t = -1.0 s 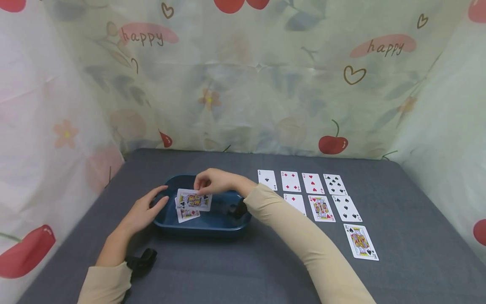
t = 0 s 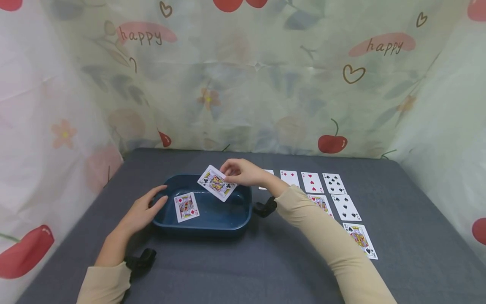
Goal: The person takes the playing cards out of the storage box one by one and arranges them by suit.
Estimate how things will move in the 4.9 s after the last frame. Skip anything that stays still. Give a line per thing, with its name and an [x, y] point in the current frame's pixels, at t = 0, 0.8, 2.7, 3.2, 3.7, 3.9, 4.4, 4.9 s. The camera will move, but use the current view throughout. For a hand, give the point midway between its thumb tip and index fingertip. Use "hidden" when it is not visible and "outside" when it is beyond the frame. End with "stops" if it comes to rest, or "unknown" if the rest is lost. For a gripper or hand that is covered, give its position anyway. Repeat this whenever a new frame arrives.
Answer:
king of clubs playing card: [217, 183] [241, 177] [270, 201] stops
right hand: [224, 177] [246, 170] [274, 196] [277, 198] [257, 186] [241, 181] [201, 185] [183, 192]

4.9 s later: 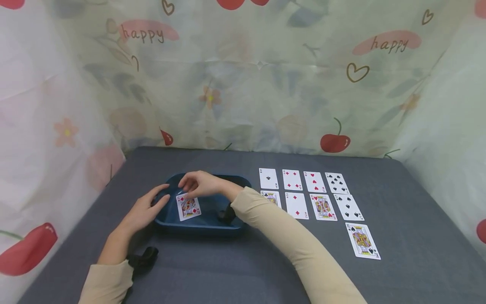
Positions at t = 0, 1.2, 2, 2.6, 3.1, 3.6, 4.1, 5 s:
queen of diamonds playing card: [188, 205] [192, 211] [191, 207] [204, 193] [218, 189] [240, 185] [265, 187] [287, 198]
right hand: [185, 191] [188, 203] [188, 193] [203, 177] [217, 173] [240, 169] [264, 170] [285, 180]

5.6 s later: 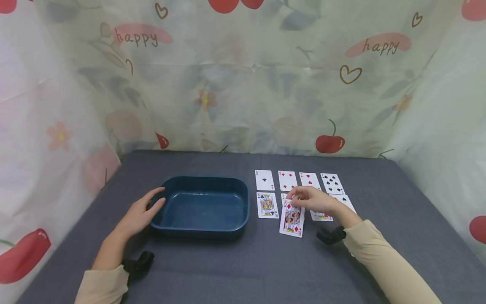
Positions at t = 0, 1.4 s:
queen of diamonds playing card: [292, 217] [299, 236]
right hand: [287, 200] [292, 218]

